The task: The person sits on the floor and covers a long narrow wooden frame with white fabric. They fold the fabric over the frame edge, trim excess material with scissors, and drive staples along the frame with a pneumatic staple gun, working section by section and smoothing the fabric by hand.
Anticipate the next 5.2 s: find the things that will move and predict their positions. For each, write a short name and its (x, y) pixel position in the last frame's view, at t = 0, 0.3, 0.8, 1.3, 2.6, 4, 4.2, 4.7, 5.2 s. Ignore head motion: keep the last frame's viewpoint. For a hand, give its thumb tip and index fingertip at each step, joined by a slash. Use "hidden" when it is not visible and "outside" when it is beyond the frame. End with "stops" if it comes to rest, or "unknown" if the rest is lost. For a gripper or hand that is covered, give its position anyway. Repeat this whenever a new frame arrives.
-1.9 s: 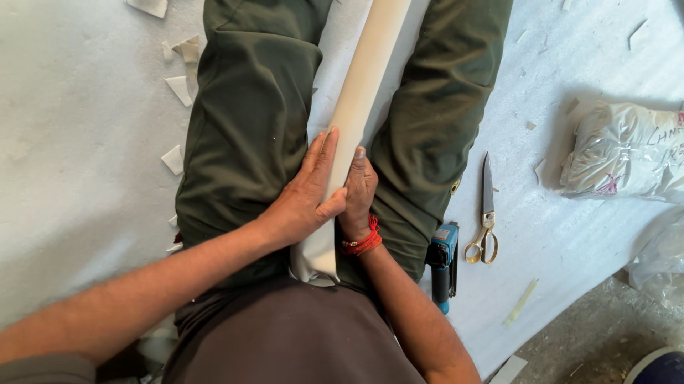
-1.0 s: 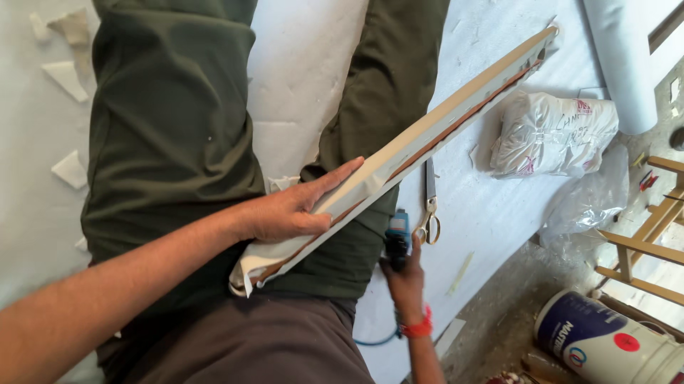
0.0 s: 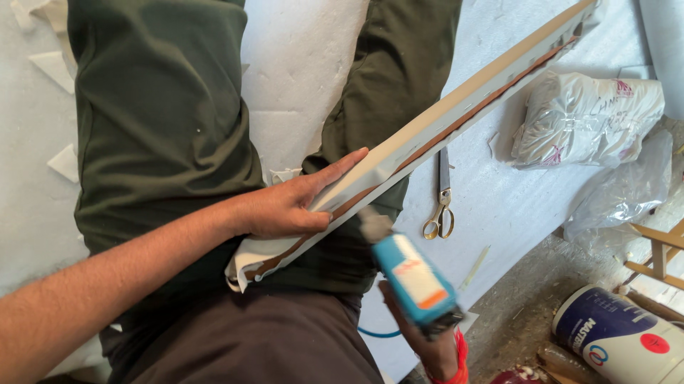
blue pneumatic staple gun: (413, 279) (411, 228) (410, 244) (410, 244) (410, 244) (448, 239) (418, 225) (420, 231) (411, 238)
left hand: (318, 223)/(360, 147) (320, 224)/(360, 147) (314, 221)/(356, 149) (335, 214)/(359, 141) (401, 146)/(414, 71) (367, 190)/(394, 133) (368, 192)/(391, 131) (368, 192)/(389, 133) (363, 197)/(385, 132)
right hand: (386, 293)/(393, 282) (397, 246)/(427, 228) (360, 192)/(363, 184) (357, 184)/(352, 196) (343, 187)/(351, 199) (412, 262)/(416, 258) (396, 254)/(402, 241) (400, 255)/(406, 240) (389, 263)/(395, 251)

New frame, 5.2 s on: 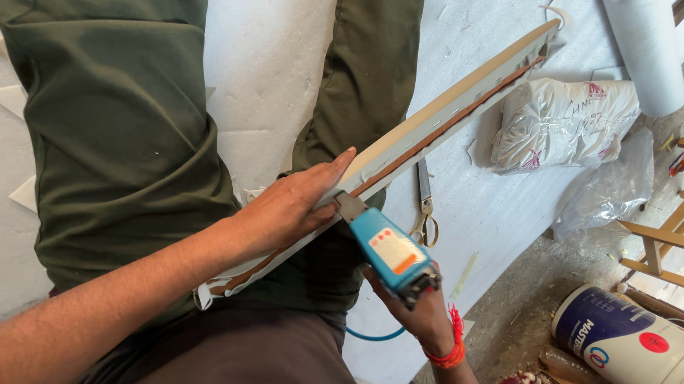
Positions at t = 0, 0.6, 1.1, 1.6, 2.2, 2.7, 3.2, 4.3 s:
long wooden frame covered in white fabric: (385, 158) (382, 154) (354, 140) (240, 82) (247, 105) (219, 109) (202, 104) (230, 81)
blue pneumatic staple gun: (390, 250) (412, 257) (413, 245) (391, 238) (386, 244) stops
left hand: (336, 212)/(353, 146) (334, 204)/(338, 148) (270, 232)/(289, 157) (225, 187)/(201, 106) (221, 151)/(205, 57) (113, 278)/(150, 164) (173, 256)/(137, 212) (215, 241)/(181, 144)
right hand: (369, 276)/(375, 263) (381, 282)/(385, 276) (389, 270)/(401, 266) (381, 258)/(415, 231) (239, 181)/(224, 182) (241, 182)/(246, 180) (232, 171)/(202, 197) (230, 177)/(220, 195)

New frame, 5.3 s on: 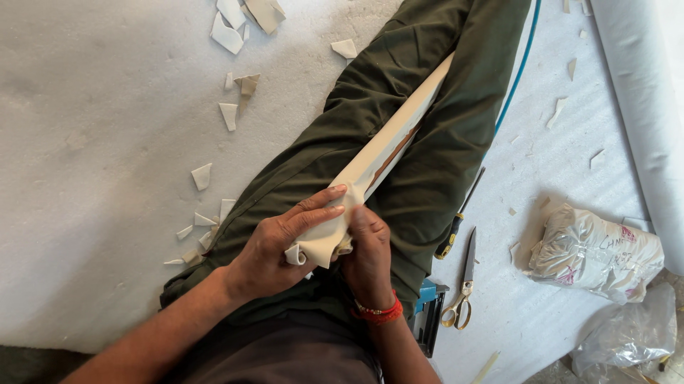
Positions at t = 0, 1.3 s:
left hand: (322, 256)/(341, 211) (357, 167)/(372, 140)

